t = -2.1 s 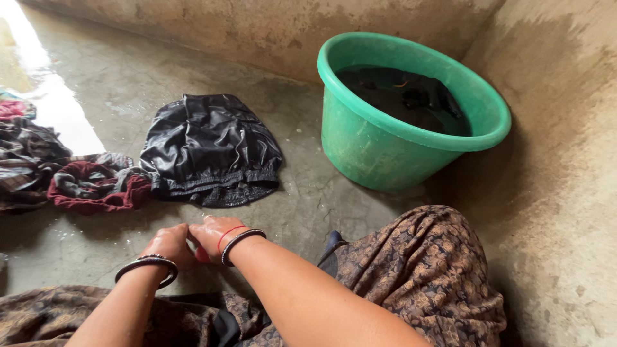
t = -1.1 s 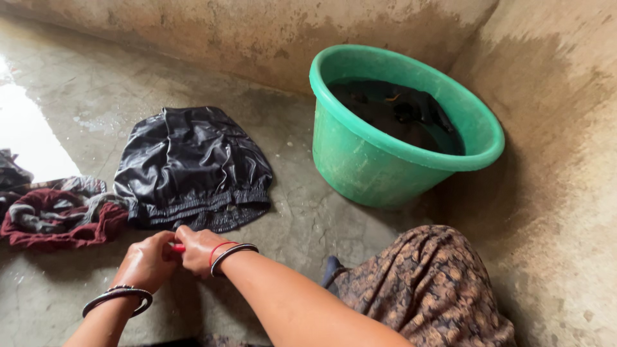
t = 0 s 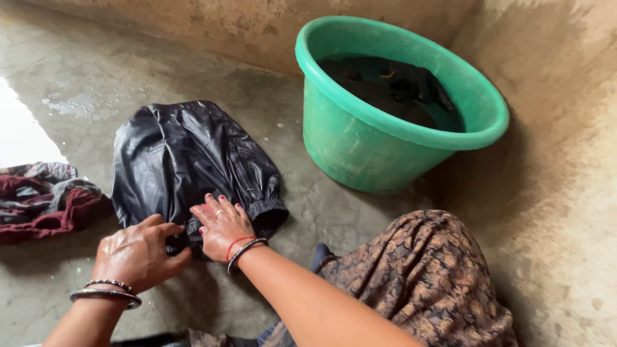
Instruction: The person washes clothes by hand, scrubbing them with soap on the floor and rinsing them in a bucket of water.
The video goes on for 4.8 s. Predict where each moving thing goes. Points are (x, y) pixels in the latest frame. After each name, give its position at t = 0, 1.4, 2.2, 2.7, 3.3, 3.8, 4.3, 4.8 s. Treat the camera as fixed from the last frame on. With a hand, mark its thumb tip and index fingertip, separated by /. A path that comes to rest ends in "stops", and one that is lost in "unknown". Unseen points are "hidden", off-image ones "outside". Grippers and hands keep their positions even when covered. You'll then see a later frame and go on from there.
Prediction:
black shiny shorts: (196, 175) (203, 188) (207, 188) (206, 187) (207, 186) (206, 193) (210, 200) (211, 196)
red soap bar: hidden hidden (247, 168) (255, 164) hidden hidden (227, 222) (227, 216)
left hand: (187, 253)/(179, 229) (179, 224)/(164, 197) (187, 221)/(173, 188) (204, 228)/(198, 195) (192, 226)/(190, 193) (187, 233)/(182, 199) (193, 239)/(184, 211) (193, 239)/(186, 208)
right hand: (203, 230)/(195, 206) (217, 172)/(216, 168) (211, 195)/(209, 176) (222, 175)/(226, 158) (196, 209)/(198, 208) (206, 229)/(206, 211) (243, 203)/(246, 196) (234, 207)/(236, 198)

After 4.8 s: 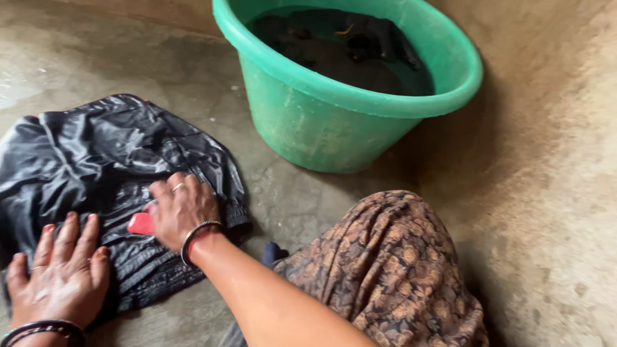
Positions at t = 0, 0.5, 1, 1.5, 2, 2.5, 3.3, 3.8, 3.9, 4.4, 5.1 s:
black shiny shorts: (118, 200) (120, 202) (116, 203) (124, 203) (147, 202) (142, 213) (142, 213) (123, 222) (120, 226) (127, 214) (103, 240)
red soap bar: (144, 224) (128, 239) hidden hidden hidden hidden hidden hidden hidden hidden hidden
left hand: (101, 255)/(89, 218) (104, 252)/(91, 216) (102, 253)/(97, 214) (115, 253)/(93, 214) (132, 271)/(94, 228) (42, 241)/(52, 221) outside (80, 248)/(80, 210) (84, 255)/(75, 213) (69, 238)/(51, 207) (73, 281)/(77, 261)
right hand: (149, 213)/(153, 201) (118, 247)/(123, 226) (110, 254)/(101, 250) (127, 226)/(116, 222) (154, 215)/(145, 198) (117, 242)/(101, 227) outside (91, 280)/(86, 248) (99, 259)/(97, 231) (131, 213)/(131, 208) (105, 264)/(101, 253)

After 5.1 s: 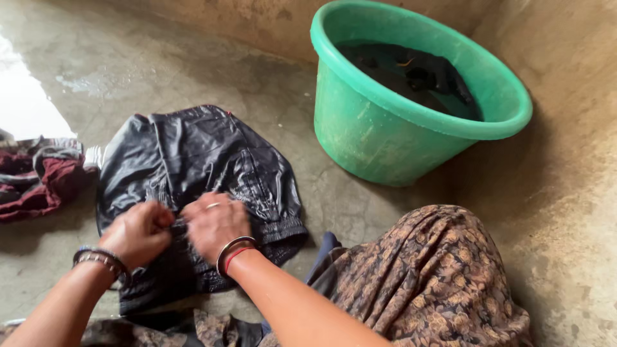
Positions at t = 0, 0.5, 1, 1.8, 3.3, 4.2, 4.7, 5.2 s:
black shiny shorts: (200, 200) (206, 200) (212, 190) (202, 206) (171, 187) (185, 201) (189, 196) (192, 189)
left hand: (169, 232)/(170, 217) (186, 277)/(167, 211) (202, 270)/(178, 200) (173, 256)/(188, 227) (206, 194)/(190, 169) (248, 236)/(244, 199) (195, 215)/(180, 187) (202, 209)/(183, 179)
right hand: (199, 220)/(197, 211) (249, 223)/(248, 220) (253, 203)/(253, 200) (193, 262)/(189, 244) (230, 163)/(229, 149) (278, 197)/(272, 190) (250, 166)/(255, 148) (222, 157)/(216, 152)

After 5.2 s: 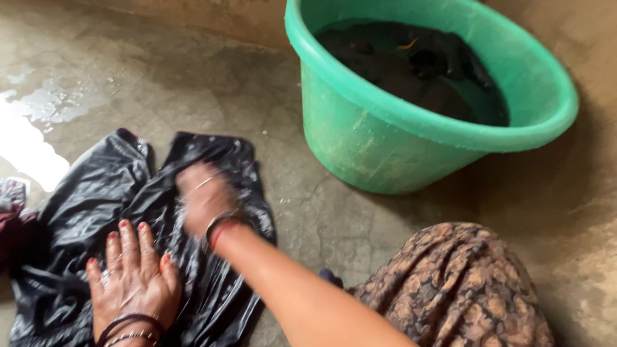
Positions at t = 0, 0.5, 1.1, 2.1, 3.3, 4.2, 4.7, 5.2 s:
black shiny shorts: (147, 241) (144, 241) (153, 239) (227, 251) (232, 247) (223, 242) (229, 240) (229, 230)
left hand: (166, 258)/(140, 224) (171, 258)/(140, 225) (178, 250)/(153, 218) (203, 271)/(134, 232) (217, 262)/(147, 220) (207, 267)/(139, 223) (209, 263)/(144, 219) (209, 266)/(144, 219)
right hand: (189, 190)/(183, 183) (156, 230)/(134, 212) (197, 184)/(187, 174) (184, 216)/(177, 195) (193, 215)/(164, 201) (170, 203)/(160, 181) (169, 194)/(156, 182) (158, 205)/(138, 193)

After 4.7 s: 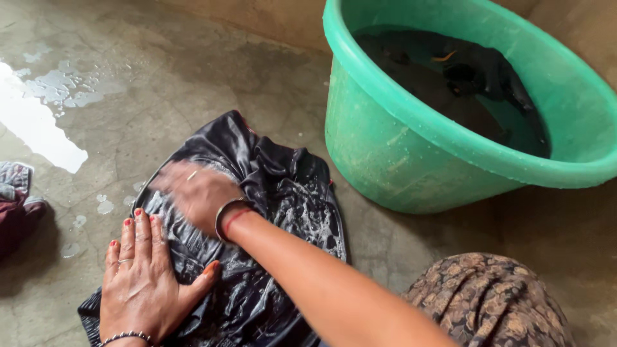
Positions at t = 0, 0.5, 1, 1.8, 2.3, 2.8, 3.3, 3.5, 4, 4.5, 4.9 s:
black shiny shorts: (236, 241) (236, 230) (237, 229) (239, 225) (242, 220) (239, 224) (230, 250) (221, 270) (262, 297) (252, 332) (236, 293)
left hand: (214, 264)/(147, 212) (212, 267)/(147, 212) (213, 266)/(149, 213) (214, 263)/(148, 209) (218, 262)/(152, 212) (220, 258)/(157, 205) (204, 251)/(151, 207) (185, 227)/(143, 203) (236, 218)/(246, 212) (295, 248)/(269, 257) (247, 272)/(244, 256)
right hand: (175, 187)/(162, 172) (163, 197)/(141, 182) (180, 187)/(165, 173) (172, 210)/(157, 192) (162, 181)/(164, 176) (162, 193)/(147, 184) (224, 174)/(227, 156) (220, 218)/(223, 203) (276, 224)/(251, 219) (267, 228)/(233, 226) (257, 232)/(223, 234)

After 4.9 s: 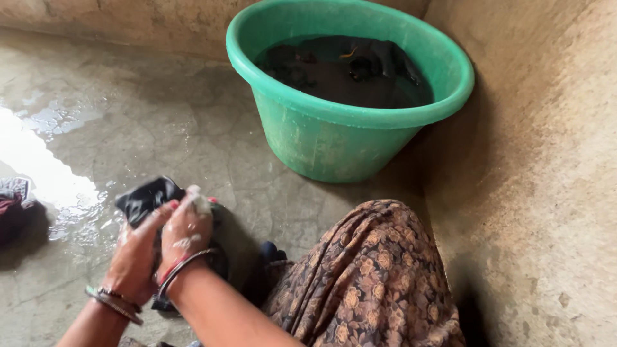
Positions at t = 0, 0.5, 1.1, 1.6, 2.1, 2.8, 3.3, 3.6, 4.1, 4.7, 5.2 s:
black shiny shorts: (169, 231) (145, 205) (147, 191) (139, 190) (183, 229) (143, 211) (137, 218) (130, 239) (122, 266) (71, 276) (122, 210)
left hand: (165, 207)/(173, 205) (148, 162)/(143, 161) (137, 166)/(131, 169) (132, 157)/(156, 168) (138, 186)/(157, 213) (129, 177)/(144, 181) (158, 194)/(158, 196) (153, 243)/(128, 238) (115, 209)/(102, 207) outside/(33, 217) (51, 130)/(26, 70)
right hand: (186, 191)/(162, 195) (189, 178)/(166, 189) (173, 190)/(157, 193) (179, 197)/(162, 194) (184, 191)/(177, 198) (196, 199)/(172, 202) (176, 198)/(151, 200) (189, 199)/(195, 197) (68, 233)/(72, 176) (107, 255)/(149, 198) (152, 109)/(171, 99)

